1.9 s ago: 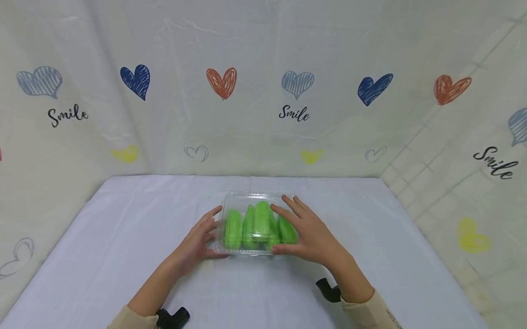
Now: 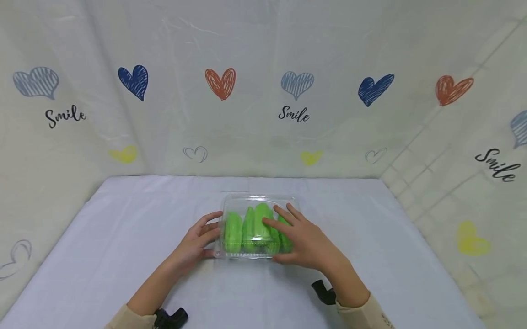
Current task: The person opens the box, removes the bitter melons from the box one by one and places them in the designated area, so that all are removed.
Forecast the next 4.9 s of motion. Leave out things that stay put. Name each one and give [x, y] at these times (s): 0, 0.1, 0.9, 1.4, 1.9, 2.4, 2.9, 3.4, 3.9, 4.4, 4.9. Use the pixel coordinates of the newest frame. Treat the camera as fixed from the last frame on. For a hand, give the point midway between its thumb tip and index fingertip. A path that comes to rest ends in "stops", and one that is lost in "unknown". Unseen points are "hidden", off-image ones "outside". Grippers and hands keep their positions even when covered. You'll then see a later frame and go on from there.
left hand: [227, 221] [228, 221] [228, 222] [228, 222] [227, 222] [228, 222] [227, 222] [231, 230] stops
right hand: [275, 241] [275, 241] [280, 242] [280, 240] [282, 238] [284, 236] [288, 235] [285, 235] [276, 236] stops

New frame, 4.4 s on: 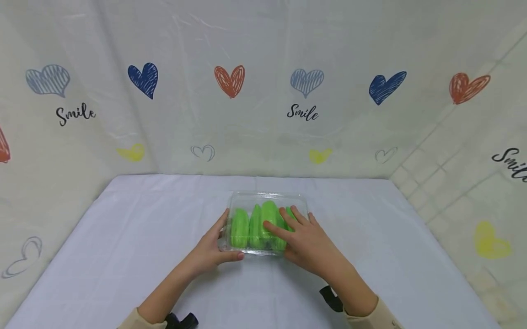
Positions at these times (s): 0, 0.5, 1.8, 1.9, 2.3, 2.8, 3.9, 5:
right hand: [284, 235] [282, 235] [291, 219] [292, 216] [293, 207] [294, 201] [309, 173] [320, 161]

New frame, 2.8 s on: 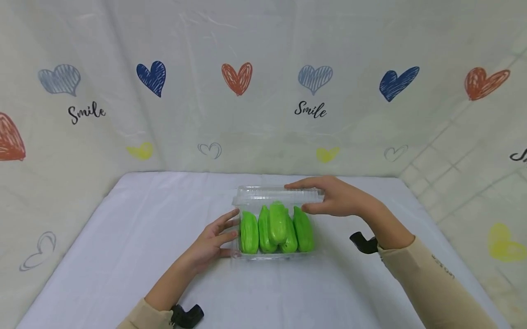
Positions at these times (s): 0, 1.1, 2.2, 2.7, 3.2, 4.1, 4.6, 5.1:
right hand: [301, 200] [316, 172] [328, 159] [325, 161] [324, 163] [321, 169] [321, 172] [321, 175]

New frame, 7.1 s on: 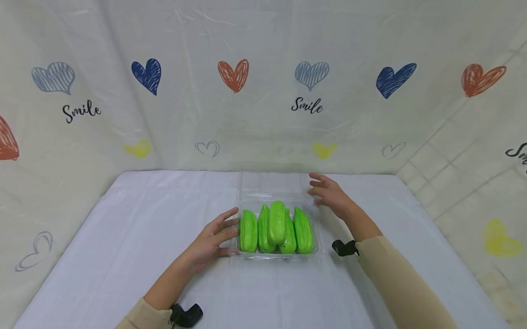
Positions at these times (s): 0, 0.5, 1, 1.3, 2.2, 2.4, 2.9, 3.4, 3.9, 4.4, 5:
green bitter melon: [278, 223] [278, 223] [278, 223] [278, 223] [278, 223] [277, 223] [278, 223] [281, 221] [289, 215] [296, 205] [304, 198]
right hand: [317, 182] [312, 181] [303, 191] [294, 200] [279, 213] [278, 215] [279, 216] [284, 216] [292, 209] [300, 200] [308, 191]

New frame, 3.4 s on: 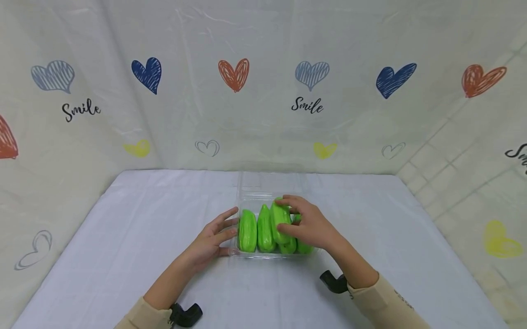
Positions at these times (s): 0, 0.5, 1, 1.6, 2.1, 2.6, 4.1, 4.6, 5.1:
green bitter melon: [281, 221] [288, 215] [295, 205] [304, 198] [310, 196] [315, 194] [325, 191] stops
right hand: [283, 215] [292, 209] [300, 199] [308, 191] [315, 189] [320, 186] [332, 182] stops

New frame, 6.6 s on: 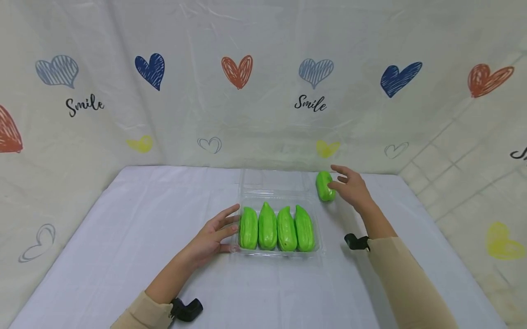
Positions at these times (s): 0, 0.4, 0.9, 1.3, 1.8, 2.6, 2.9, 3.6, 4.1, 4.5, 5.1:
green bitter melon: [287, 228] [287, 228] [287, 228] [287, 228] [287, 228] [287, 228] [287, 228] [288, 230] [290, 226] [291, 221] [294, 212]
right hand: [338, 175] [331, 177] [323, 184] [312, 192] [294, 211] [283, 231] [282, 234] [288, 222] [292, 217] [299, 215] [299, 206]

